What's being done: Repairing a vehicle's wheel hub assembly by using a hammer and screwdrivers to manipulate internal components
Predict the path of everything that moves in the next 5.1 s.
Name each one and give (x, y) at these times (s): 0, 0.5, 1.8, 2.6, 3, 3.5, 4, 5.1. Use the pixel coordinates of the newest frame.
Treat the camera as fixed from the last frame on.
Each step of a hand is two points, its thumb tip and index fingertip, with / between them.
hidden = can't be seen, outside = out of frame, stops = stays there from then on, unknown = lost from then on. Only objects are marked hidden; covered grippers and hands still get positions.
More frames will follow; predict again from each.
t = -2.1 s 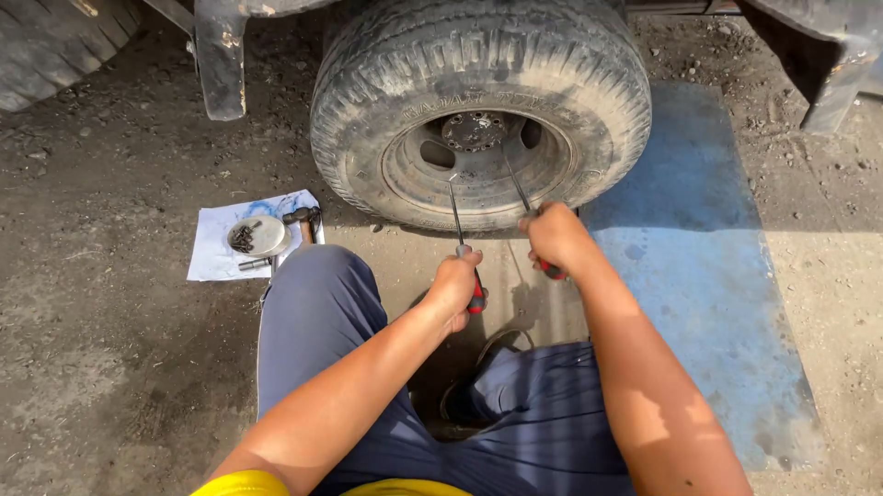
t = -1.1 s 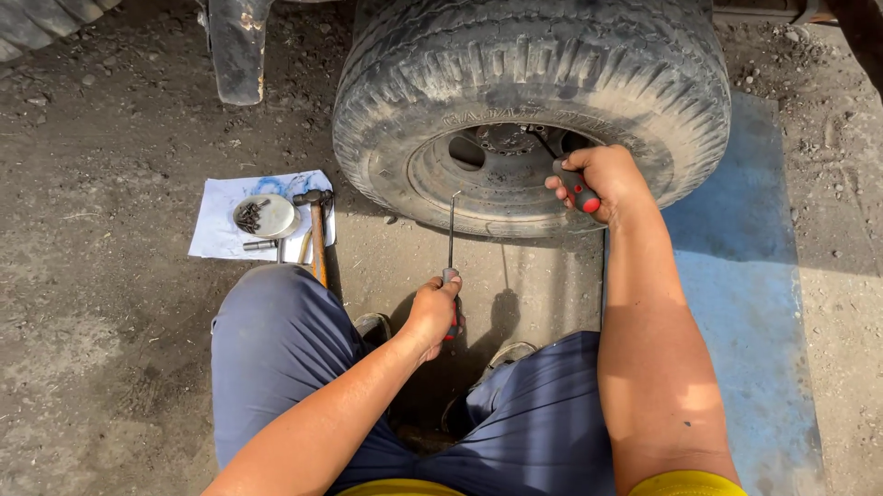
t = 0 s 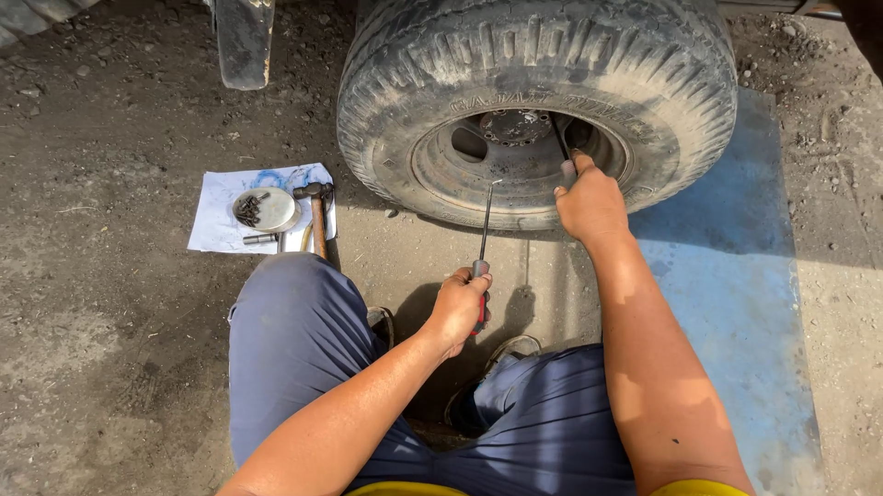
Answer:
hook pick with gray and red handle: (481, 258) (476, 230) (486, 197) (483, 194) (452, 194) (471, 175) (473, 181) (149, 289)
angled pick with gray and red handle: (567, 161) (563, 155) (555, 171) (555, 176) (567, 179) (551, 178) (553, 181) (241, 252)
left hand: (486, 273)/(490, 281) (477, 235)/(486, 249) (493, 199)/(496, 210) (487, 200)/(489, 210) (455, 199)/(458, 212) (471, 196)/(464, 196) (477, 200)/(468, 203) (197, 278)/(206, 268)
right hand: (561, 186)/(574, 154) (565, 187)/(582, 163) (554, 204)/(569, 165) (553, 199)/(565, 169) (563, 206)/(575, 175) (554, 211)/(564, 182) (549, 213)/(566, 180) (206, 287)/(224, 264)

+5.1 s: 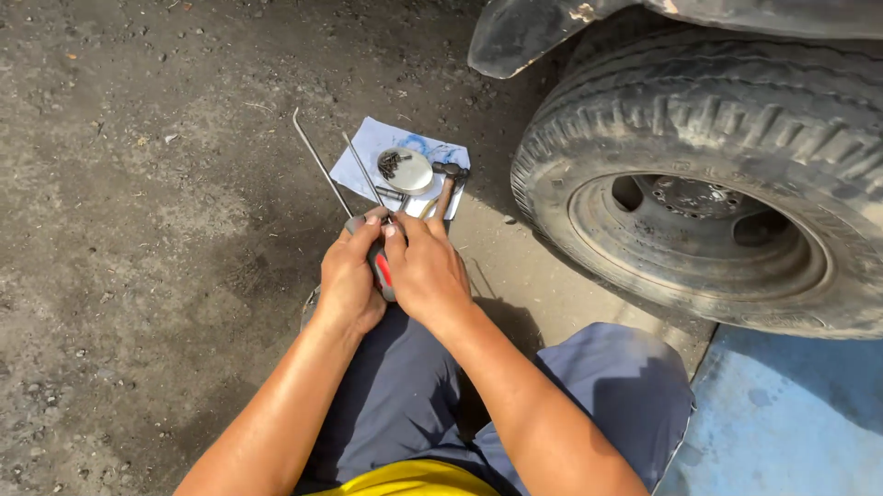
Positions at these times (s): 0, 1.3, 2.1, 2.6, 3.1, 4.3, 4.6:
hook pick with gray and red handle: (349, 216) (368, 161) stops
angled pick with gray and red handle: (381, 205) (390, 150) (390, 150) (390, 150) (390, 150) hidden hidden
ball-peen hammer with wooden handle: (444, 204) (444, 204) (444, 204) (444, 204) (444, 204) (573, 354) (588, 294)

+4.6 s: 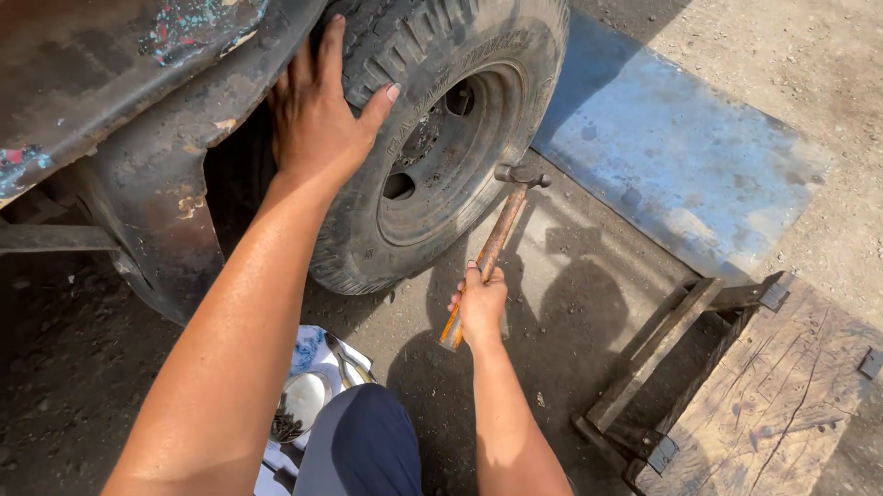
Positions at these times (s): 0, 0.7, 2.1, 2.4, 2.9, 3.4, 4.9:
ball-peen hammer with wooden handle: (490, 254) (432, 212) (453, 217) (581, 248) (439, 221) (641, 276) (477, 223)
left hand: (391, 90)/(336, 18) (391, 85)/(342, 23) (387, 87)/(341, 26) (386, 87)/(339, 29) (386, 88)/(341, 24) (383, 87)/(335, 30) (385, 88)/(341, 39)
right hand: (471, 265)/(475, 274) (414, 227)/(419, 236) (431, 232)/(436, 238) (533, 238)/(538, 238) (417, 236)/(423, 243) (595, 252)/(597, 260) (449, 238)/(454, 243)

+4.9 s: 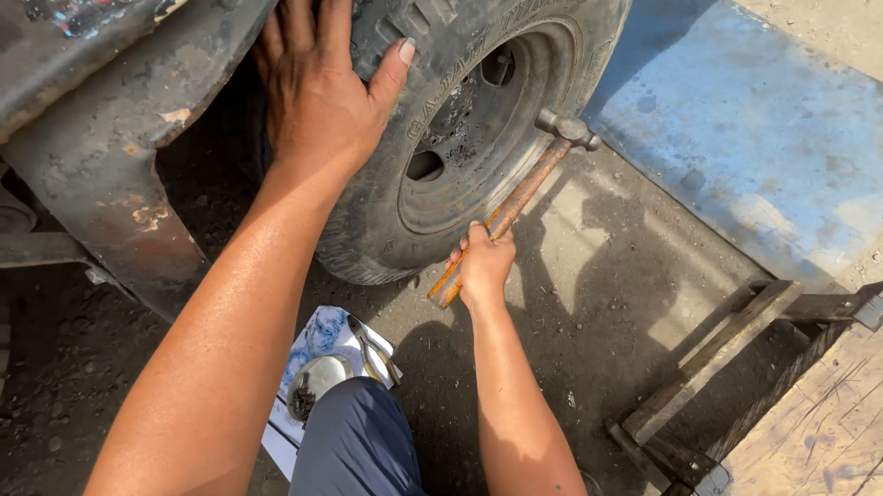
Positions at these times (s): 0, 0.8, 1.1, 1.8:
ball-peen hammer with wooden handle: (509, 211) (575, 228) (538, 235) (505, 297)
left hand: (401, 51)/outside (404, 48)/outside (403, 56)/(346, 1) (406, 50)/(344, 6)
right hand: (477, 226)/(482, 232) (511, 233)/(510, 230) (506, 250)/(511, 254) (491, 303)/(496, 313)

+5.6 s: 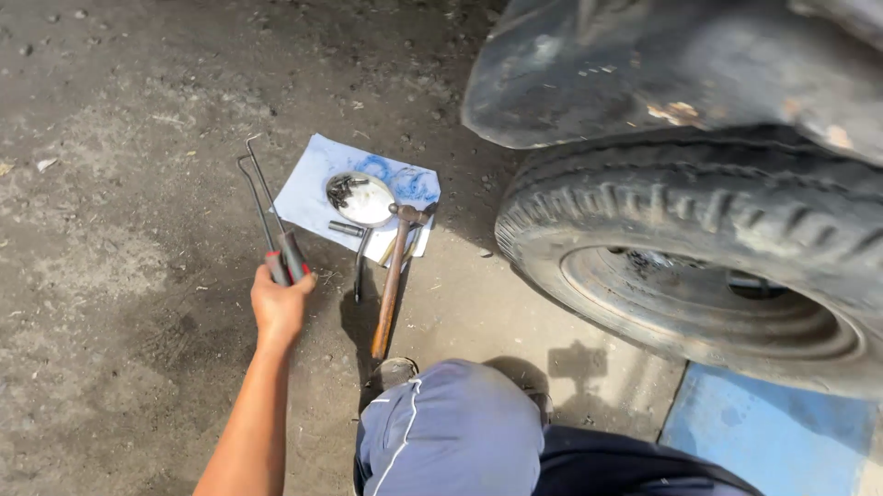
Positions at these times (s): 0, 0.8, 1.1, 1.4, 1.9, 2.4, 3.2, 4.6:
hook pick with gray and red handle: (269, 244) (629, 400) (592, 306) (615, 298) (612, 307) (605, 307) (588, 308) (649, 348)
angled pick with gray and red handle: hidden (744, 434) (756, 360) (761, 341) (768, 348) (773, 358) (771, 337) (787, 349)
left hand: (317, 282)/(290, 277) (645, 428)/(629, 430) (603, 313)/(599, 320) (614, 309)/(612, 317) (617, 315)/(617, 324) (609, 311)/(611, 324) (590, 318)/(577, 321) (654, 372)/(640, 358)

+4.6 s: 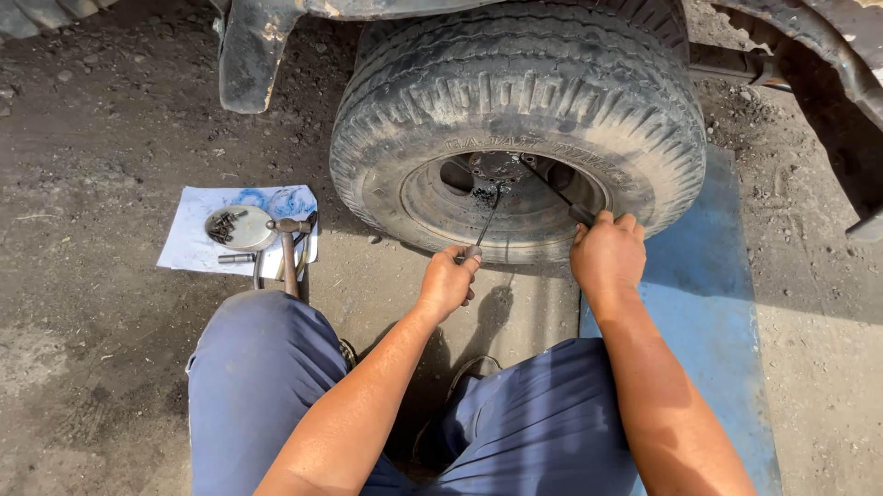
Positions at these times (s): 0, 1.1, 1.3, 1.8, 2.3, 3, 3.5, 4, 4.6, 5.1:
hook pick with gray and red handle: (476, 245) (504, 234) (500, 232) (517, 225) (585, 201) (548, 216) (441, 262) (395, 278) (380, 292) (371, 300)
angled pick with gray and red handle: (574, 208) (570, 213) (586, 205) (625, 235) (679, 299) (643, 287) (569, 215) (584, 211) (549, 228) (534, 230)
left hand: (477, 258)/(474, 257) (505, 241)/(504, 244) (501, 241)/(499, 242) (518, 237)/(519, 239) (600, 203)/(598, 208) (573, 235)/(562, 228) (428, 273)/(425, 276) (383, 287)/(384, 290) (366, 306)/(366, 300) (362, 314)/(359, 309)
right hand: (583, 226)/(609, 226) (574, 232)/(603, 224) (589, 222)/(620, 222) (634, 256)/(662, 256) (686, 315)/(713, 329) (657, 303)/(678, 304) (582, 232)/(596, 230) (590, 223)/(605, 223) (554, 235)/(569, 251) (534, 242)/(548, 257)

